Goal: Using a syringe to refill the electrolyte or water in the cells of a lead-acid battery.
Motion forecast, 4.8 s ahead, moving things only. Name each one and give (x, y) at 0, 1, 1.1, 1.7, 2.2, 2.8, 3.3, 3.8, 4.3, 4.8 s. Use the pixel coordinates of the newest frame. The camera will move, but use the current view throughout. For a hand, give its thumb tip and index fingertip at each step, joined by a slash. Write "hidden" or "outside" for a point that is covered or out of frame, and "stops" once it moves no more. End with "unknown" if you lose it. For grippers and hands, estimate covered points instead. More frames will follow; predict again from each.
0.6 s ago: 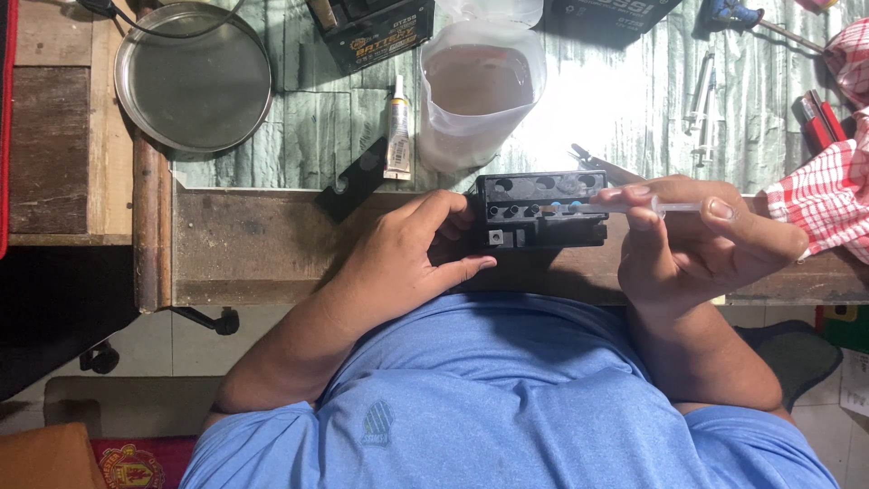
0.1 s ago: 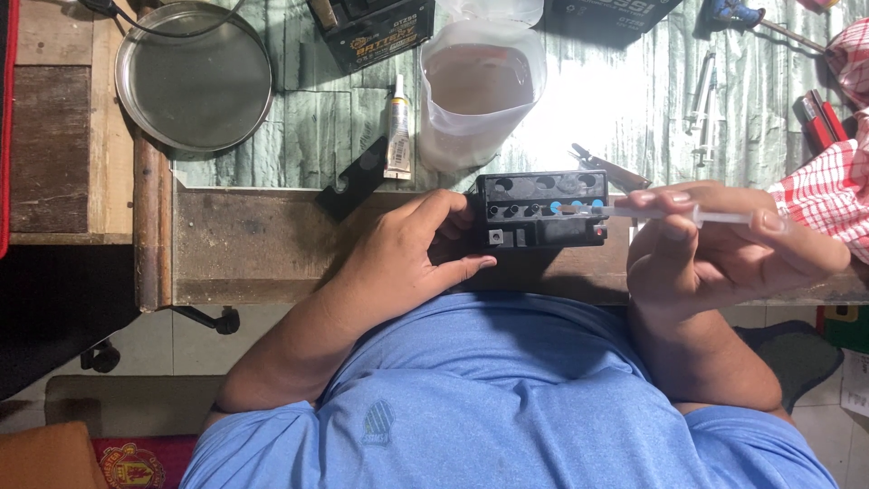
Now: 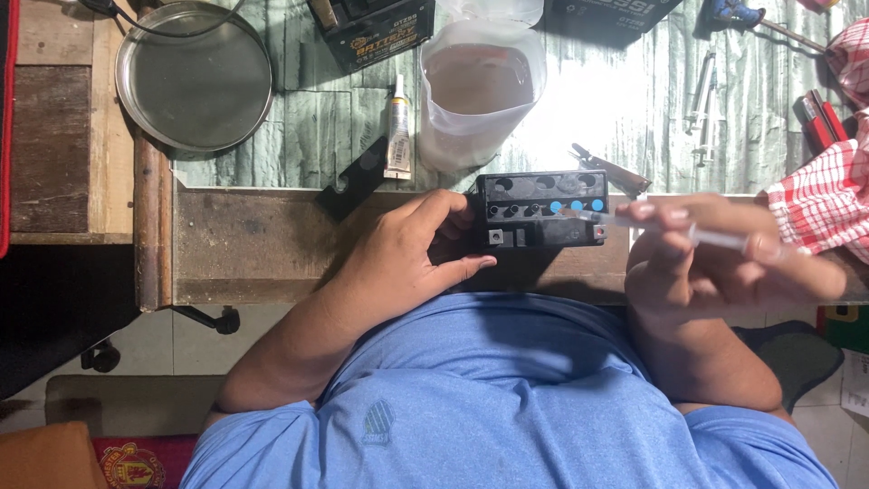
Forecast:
thin clear plastic syringe: (659, 228) (537, 287) (537, 287) (535, 281) (536, 282) (537, 283) (537, 284) (543, 283) stops
left hand: (489, 264)/(466, 217) (534, 303)/(541, 293) (541, 299)/(545, 294) (538, 289)/(549, 285) (542, 283)/(555, 280) (543, 287)/(555, 279) (547, 294)/(554, 279) (550, 289)/(554, 274) (531, 294)/(545, 266) (530, 282)/(536, 264)
right hand: (668, 234)/(758, 254) (532, 331)/(540, 357) (529, 333)/(532, 356) (527, 337)/(524, 347) (526, 328)/(527, 351) (529, 326)/(527, 355) (532, 327)/(530, 360) (541, 327)/(538, 359) (549, 341)/(561, 339) (565, 358)/(554, 308)

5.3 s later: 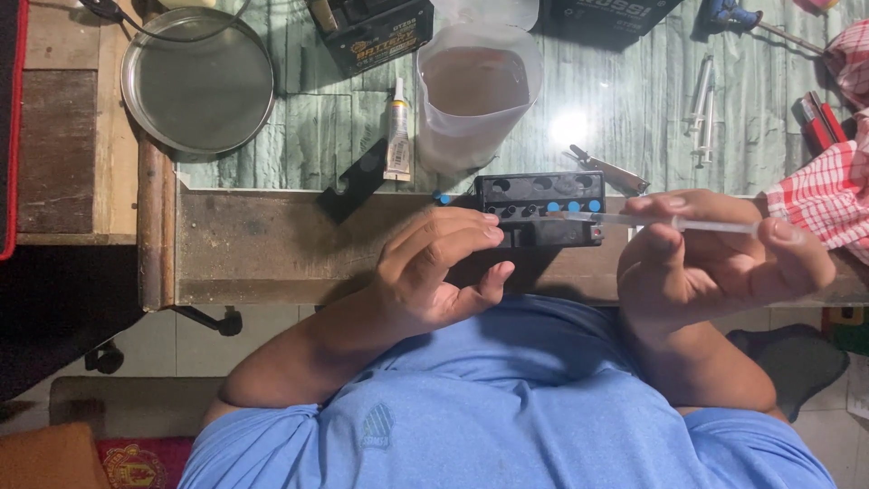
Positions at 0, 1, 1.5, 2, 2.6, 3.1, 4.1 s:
thin clear plastic syringe: (649, 220) outside (570, 3) outside (722, 25) (705, 35) (681, 46)
left hand: (506, 262)/(495, 238) (457, 244)/(422, 259) (408, 203)/(387, 214) (427, 216)/(445, 198) (439, 211)/(436, 201) (529, 244)/(532, 238) (530, 215)/(543, 212)
right hand: (673, 228)/(768, 244) outside outside outside outside (740, 7)/outside (718, 16)/outside

